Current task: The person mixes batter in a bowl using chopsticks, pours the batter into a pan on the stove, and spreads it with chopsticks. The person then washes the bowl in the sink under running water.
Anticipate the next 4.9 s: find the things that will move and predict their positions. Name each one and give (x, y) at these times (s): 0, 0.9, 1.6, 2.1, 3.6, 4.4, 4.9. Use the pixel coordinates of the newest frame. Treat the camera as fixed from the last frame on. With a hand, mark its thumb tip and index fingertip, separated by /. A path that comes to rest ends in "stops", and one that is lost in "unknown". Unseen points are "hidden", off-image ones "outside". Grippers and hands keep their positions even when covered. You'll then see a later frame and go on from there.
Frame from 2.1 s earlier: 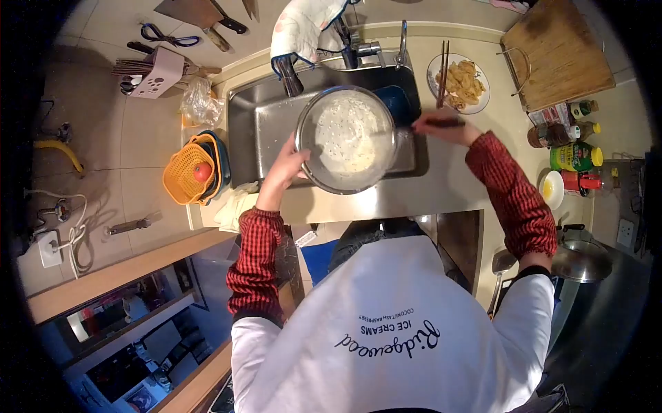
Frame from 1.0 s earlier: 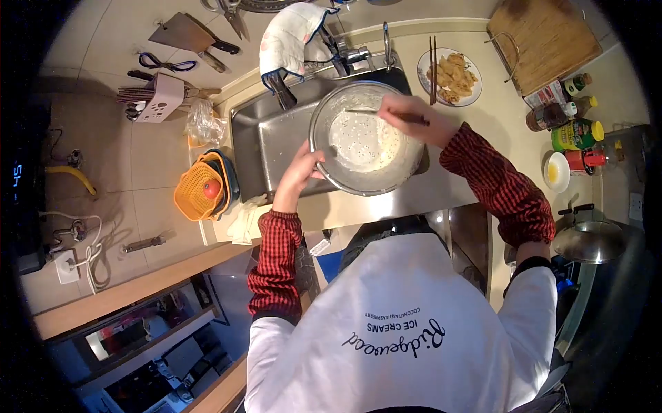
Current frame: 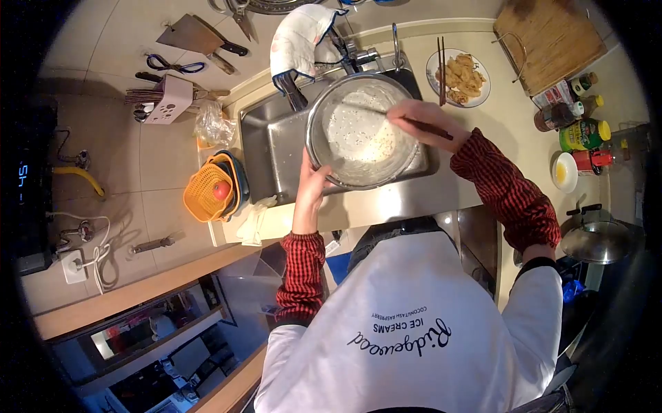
steel mixing bowl: (363, 131) (372, 139) (380, 143) (354, 146) (471, 140) (576, 283) (599, 331)
pair of dark mixing chopsticks: (399, 119) (390, 118) (407, 119) (402, 121) (492, 209) (578, 356) (579, 366)
left hand: (330, 169)/(316, 139) (348, 179)/(343, 163) (356, 175)/(359, 171) (329, 182)/(307, 150) (427, 159)/(422, 123) (555, 260)/(570, 240) (604, 309)/(611, 306)
right hand: (402, 135)/(396, 130) (391, 126)/(397, 124) (405, 124)/(405, 121) (403, 125)/(401, 123) (493, 210)/(490, 206) (577, 361)/(579, 355) (578, 368)/(580, 367)

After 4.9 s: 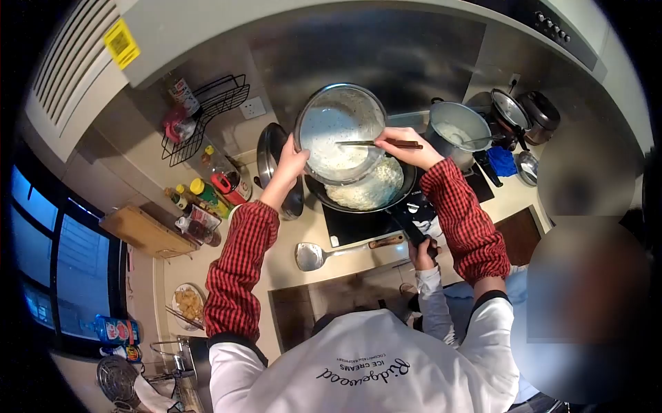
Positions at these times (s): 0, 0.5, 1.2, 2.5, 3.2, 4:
steel mixing bowl: (340, 134) (354, 130) (361, 128) (364, 119) (365, 118) (363, 111)
pair of dark mixing chopsticks: (379, 144) (386, 142) (386, 146) (386, 160) (402, 159) (373, 160)
left hand: (309, 154)/(308, 137) (322, 135)/(321, 121) (326, 137)/(331, 108) (327, 139)/(343, 108) (331, 138)/(347, 107) (325, 133)/(340, 103)
right hand: (380, 144)/(381, 140) (384, 143)/(385, 141) (386, 146)/(384, 144) (380, 169)/(381, 167) (392, 153)/(396, 156) (370, 171)/(371, 165)

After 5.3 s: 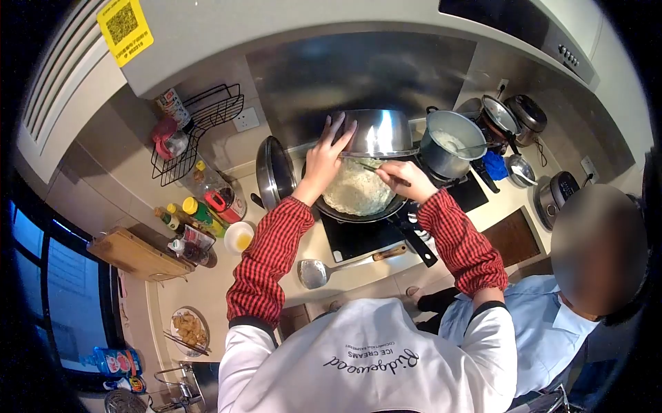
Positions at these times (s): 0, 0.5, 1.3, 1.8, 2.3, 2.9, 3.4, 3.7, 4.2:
steel mixing bowl: (373, 135) (371, 132) (349, 148) (359, 184) (228, 366) outside outside stops
pair of dark mixing chopsticks: (383, 172) (398, 176) (416, 174) (403, 221) (300, 398) outside outside outside outside
left hand: (337, 150)/(356, 123) (337, 152)/(349, 123) (324, 168)/(315, 146) (351, 224)/(355, 221) (259, 408)/(255, 390) outside outside outside outside
right hand: (380, 174)/(385, 174) (391, 174)/(393, 175) (418, 162)/(414, 171) (406, 220)/(410, 220) outside outside outside outside outside

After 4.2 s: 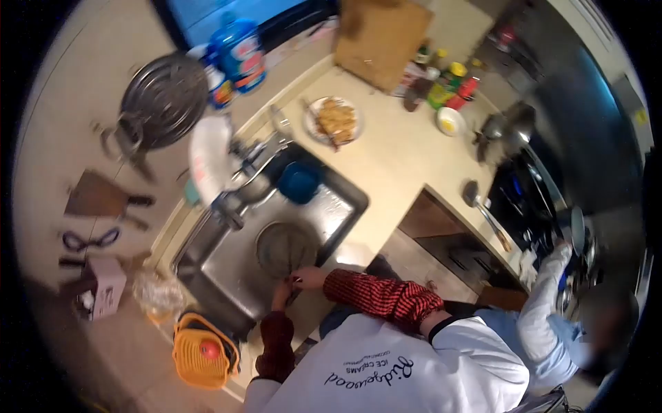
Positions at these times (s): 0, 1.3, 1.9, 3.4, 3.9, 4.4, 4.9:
left hand: (295, 282)/(294, 277) (425, 248)/(422, 236) (409, 258)/(405, 245) (397, 258)/(391, 250) (395, 259)/(389, 249) (396, 261)/(390, 253) (396, 263)/(390, 255)
right hand: (295, 285)/(293, 278) (443, 261)/(437, 256) (438, 267)/(432, 261) (427, 266)/(422, 261) (430, 267)/(424, 262) stops

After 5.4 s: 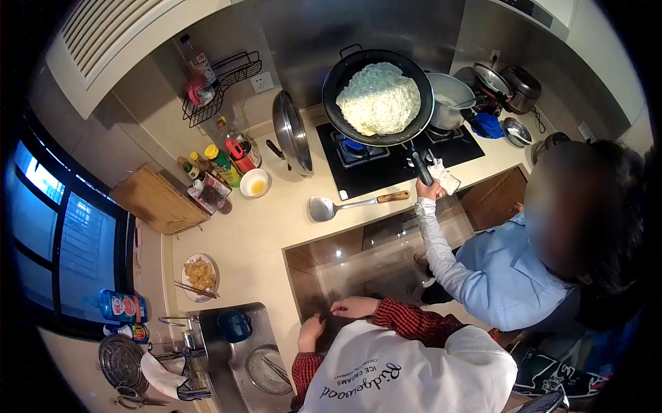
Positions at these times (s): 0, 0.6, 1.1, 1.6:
left hand: (325, 320)/(318, 316) (288, 337)/(285, 333) (248, 379)/(244, 375) (236, 335)/(232, 331)
right hand: (335, 315)/(332, 311) (271, 327)/(267, 327) (203, 339)/(204, 336) (200, 339)/(203, 336)

